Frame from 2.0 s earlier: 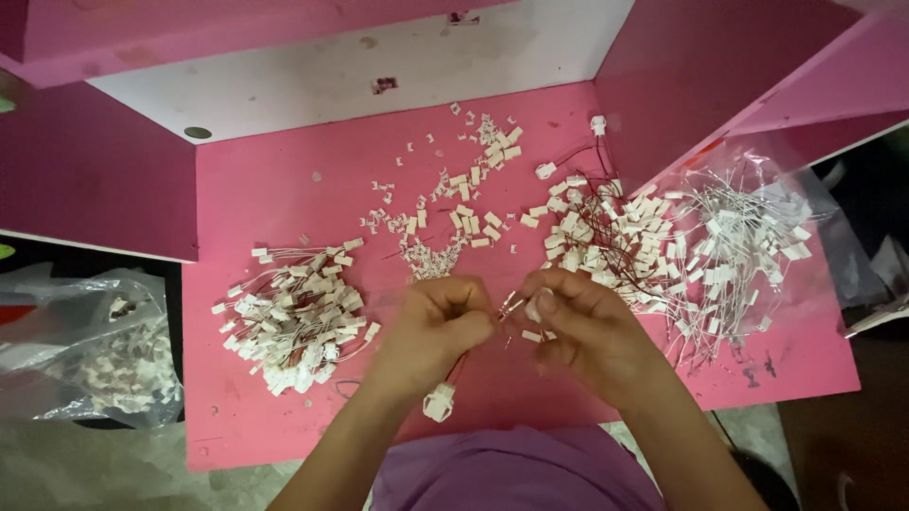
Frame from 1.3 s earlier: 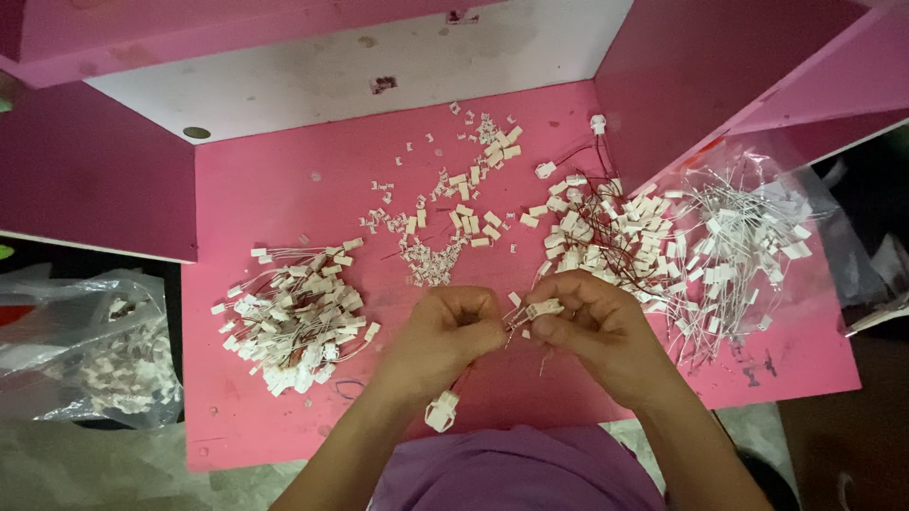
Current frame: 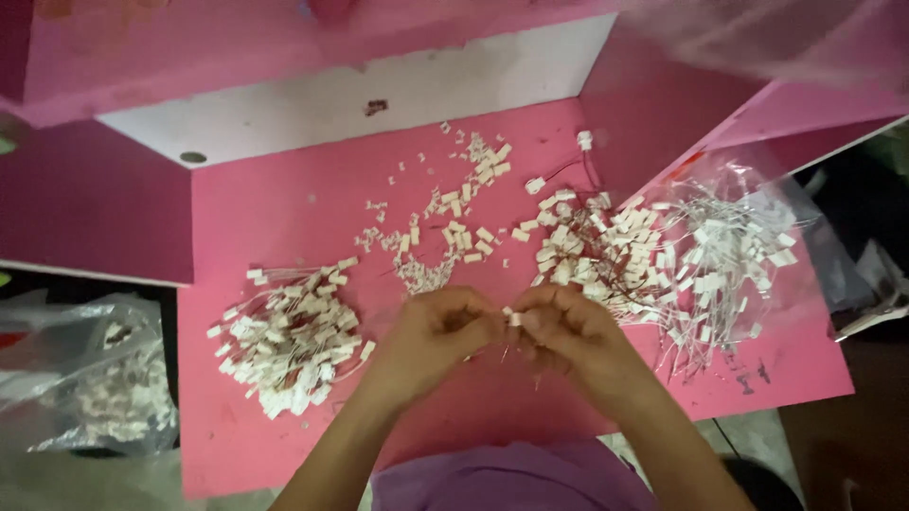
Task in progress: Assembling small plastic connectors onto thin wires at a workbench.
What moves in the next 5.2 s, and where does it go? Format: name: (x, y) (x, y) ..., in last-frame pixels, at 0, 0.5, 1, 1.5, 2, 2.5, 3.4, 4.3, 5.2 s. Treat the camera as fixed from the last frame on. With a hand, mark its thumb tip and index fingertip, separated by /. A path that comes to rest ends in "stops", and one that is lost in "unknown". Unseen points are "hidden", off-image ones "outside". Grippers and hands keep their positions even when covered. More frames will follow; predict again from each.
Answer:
red wire harness with white plug: (476, 348) (499, 337) (496, 372) (498, 354) (489, 360) (480, 358) (547, 351) (519, 325) (529, 324)
white connector housing: (514, 318) (515, 316) (551, 335) (542, 321) (536, 331) (525, 334) (616, 329) (537, 313) (541, 312)
left hand: (495, 331)/(496, 334) (503, 325)/(498, 329) (473, 277)/(479, 280) (495, 273)/(494, 273) (485, 300)/(491, 288) (511, 301)/(510, 294) (524, 381)/(532, 368) (529, 322)/(534, 299) (527, 321)/(537, 297)
right hand: (534, 317)/(520, 307) (525, 315)/(520, 317) (556, 322)/(543, 321) (544, 308)/(539, 318) (538, 318)/(532, 327) (528, 320)/(521, 323) (621, 308)/(614, 332) (547, 309)/(533, 316) (558, 301)/(556, 312)

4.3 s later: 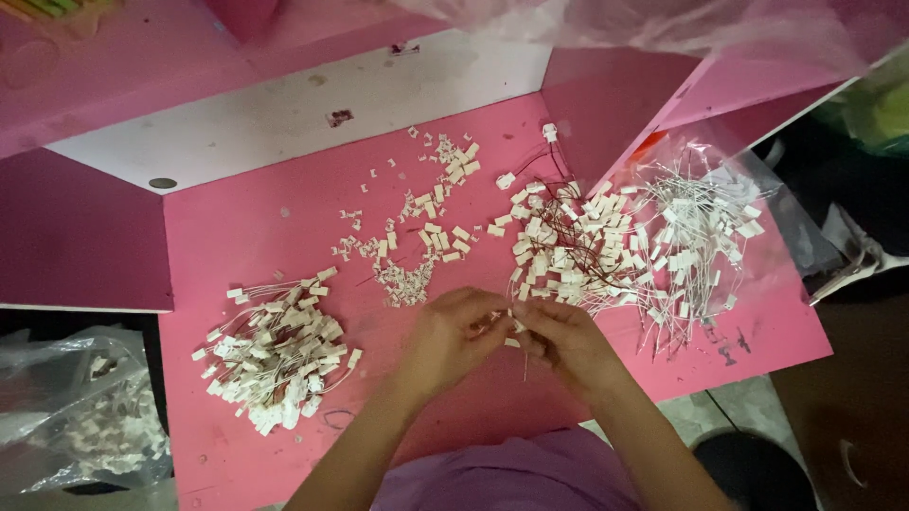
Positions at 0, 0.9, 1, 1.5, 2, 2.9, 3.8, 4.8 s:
red wire harness with white plug: (497, 326) (503, 324) (502, 325) (474, 349) (472, 377) (445, 413) (501, 324) (486, 401)
white connector housing: (514, 314) (514, 311) (513, 310) (526, 328) (518, 347) (487, 373) (509, 325) (516, 331)
white wire pair with connector: (450, 356) (450, 356) (450, 356) (450, 356) (401, 366) (467, 353) (436, 390) (429, 428)
left hand: (506, 323)/(508, 300) (499, 321)/(506, 297) (499, 322)/(505, 296) (473, 330)/(474, 320) (407, 350)/(413, 355) (465, 333)/(469, 332) (489, 321)/(474, 330) (474, 316)/(491, 322)
right hand: (523, 308)/(511, 316) (530, 299)/(530, 310) (531, 300)/(527, 312) (531, 307)/(526, 319) (516, 330)/(510, 329) (483, 348)/(487, 374) (514, 304)/(499, 288) (507, 299)/(504, 303)

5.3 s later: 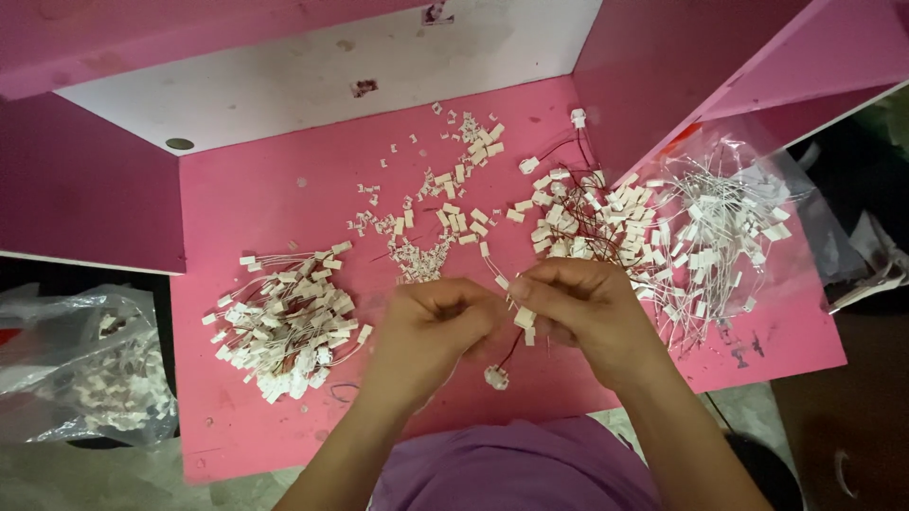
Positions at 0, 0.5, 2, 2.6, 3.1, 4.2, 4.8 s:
red wire harness with white plug: (497, 376) (465, 376) (491, 320) (483, 322) (462, 362) (486, 325) (489, 317)
white connector housing: (524, 318) (516, 316) (503, 312) (495, 318) (503, 332) (497, 318) (493, 310)
white wire pair with connector: (483, 326) (489, 310) (413, 414) (472, 328) (432, 378) (457, 351) hidden
left hand: (492, 309)/(499, 317) (486, 311)/(491, 321) (489, 322)/(486, 330) (474, 324)/(474, 333) (412, 293)/(401, 287) (485, 306)/(489, 289) (485, 319)/(486, 302)
right hand: (522, 289)/(518, 296) (523, 292)/(510, 295) (509, 299)/(499, 292) (508, 297)/(501, 314) (505, 309)/(511, 335) (503, 302)/(492, 310) (501, 297)/(501, 307)

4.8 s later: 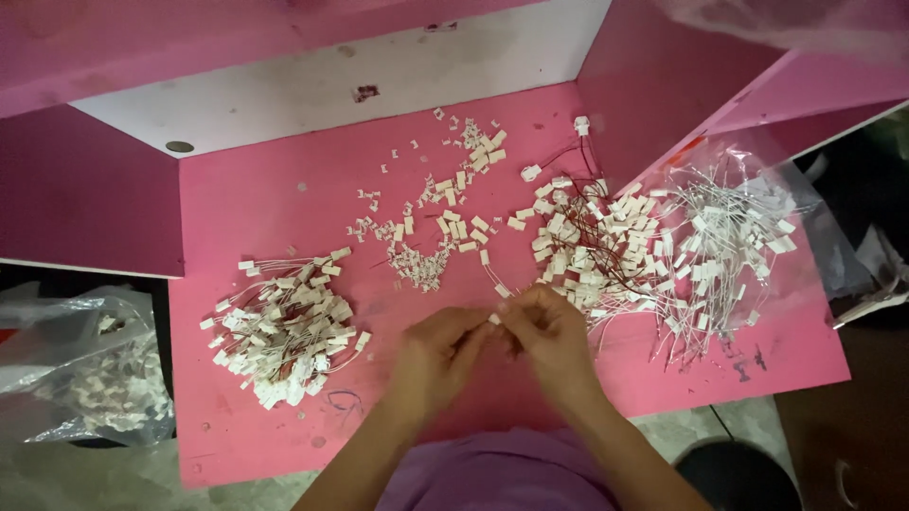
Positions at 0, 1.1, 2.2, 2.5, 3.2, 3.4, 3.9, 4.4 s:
red wire harness with white plug: hidden hidden (383, 356) (389, 344) (394, 400) (395, 412) (405, 382) (412, 385)
handful of white connector housings: hidden hidden (504, 209) (527, 204) (514, 299) (496, 346) (478, 372) (457, 381)
bunch of red wires with plugs: (581, 234) (587, 201) (460, 317) stops
left hand: (486, 329)/(487, 311) (376, 276)/(363, 256) (391, 379)/(391, 371) (401, 396)/(407, 374) (408, 343)/(413, 340) (418, 351)/(419, 348) (417, 377)/(415, 366) (404, 375)/(401, 372)
right hand: (503, 306)/(503, 315) (564, 209)/(558, 169) (511, 219)/(495, 187) (527, 201)/(516, 198) (497, 265)/(478, 265) (466, 334)/(452, 330) (461, 347)/(450, 351) (442, 363)/(425, 368)

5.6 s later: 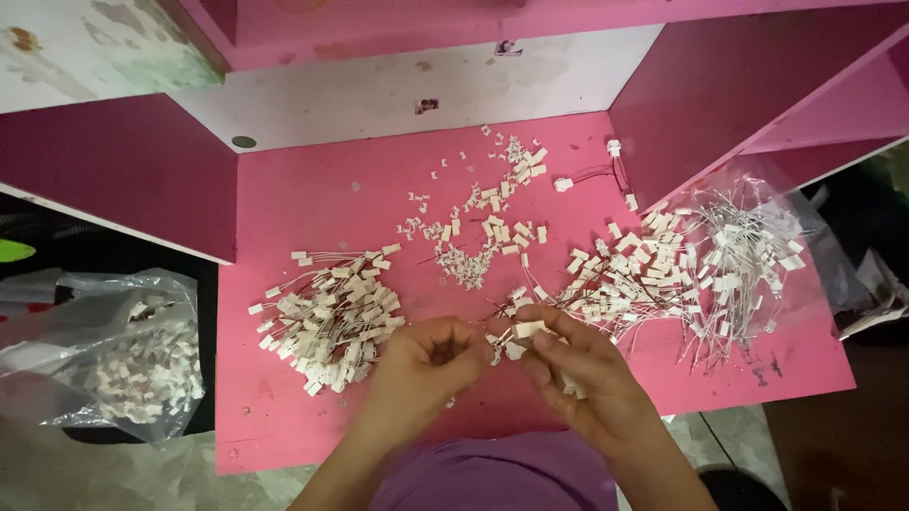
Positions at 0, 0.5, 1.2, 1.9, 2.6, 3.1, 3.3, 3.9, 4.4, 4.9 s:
red wire harness with white plug: (452, 399) (493, 344) (510, 344) (462, 413) (512, 339) (516, 331) (504, 334) (543, 366) (509, 369) (540, 381)
handful of white connector housings: (557, 366) (545, 356) (556, 365) (542, 376) (535, 376) (535, 366) (577, 333) (603, 348) (563, 337) (573, 343)
white wire pair with connector: hidden hidden hidden hidden hidden (527, 256) (527, 256) (527, 254) (560, 243) (545, 265)
left hand: (485, 353)/(488, 356) (483, 358)/(487, 358) (508, 357)/(505, 357) (502, 351)/(508, 347) (512, 339)/(515, 341) (511, 331)/(515, 333) (491, 304)/(491, 301) (519, 257)/(524, 247) (535, 281)/(541, 276) (538, 305)/(544, 310)
right hand: (537, 332)/(518, 314) (524, 352)/(502, 345) (554, 307)/(531, 321) (533, 318)/(515, 330) (536, 316)/(517, 324) (541, 301)/(522, 314) (581, 290)/(562, 304) (598, 315)/(588, 325) (550, 292)/(535, 302) (536, 330)/(523, 330)

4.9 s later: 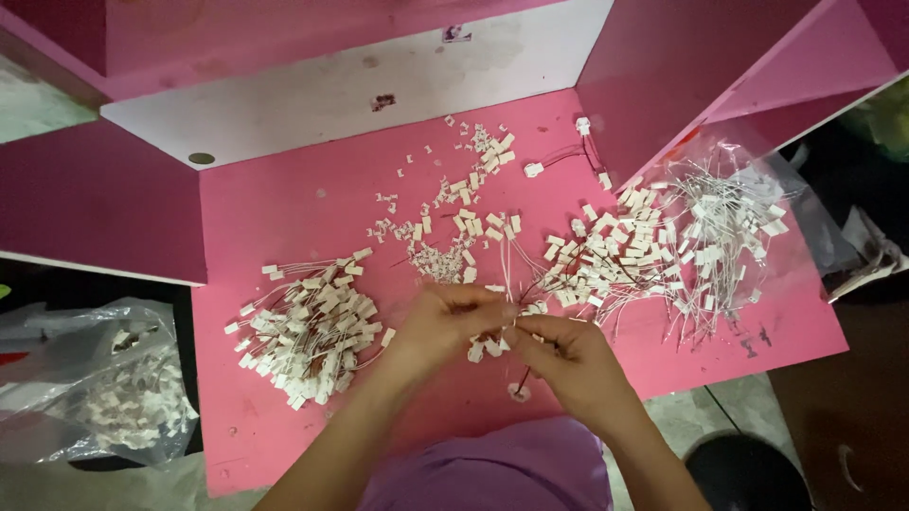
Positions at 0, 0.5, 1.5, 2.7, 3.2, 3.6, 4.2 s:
red wire harness with white plug: (520, 390) (527, 376) (500, 371) (516, 342) (515, 338) (504, 349) (504, 352)
handful of white connector housings: (551, 349) (558, 348) (574, 346) hidden hidden hidden hidden
white wire pair with connector: (507, 277) (498, 287) (446, 409) (438, 420) (470, 351) (425, 408) (499, 332)
left hand: (510, 314)/(518, 318) (495, 287)/(503, 291) (511, 331)/(520, 337) (515, 334)/(507, 356) (509, 330)/(502, 340) (515, 323)/(511, 339) (512, 316)/(510, 331)
right hand: (512, 339)/(501, 339) (545, 321)/(528, 307) (554, 297)/(535, 303) (532, 301)/(512, 311) (533, 297)/(506, 304) stops

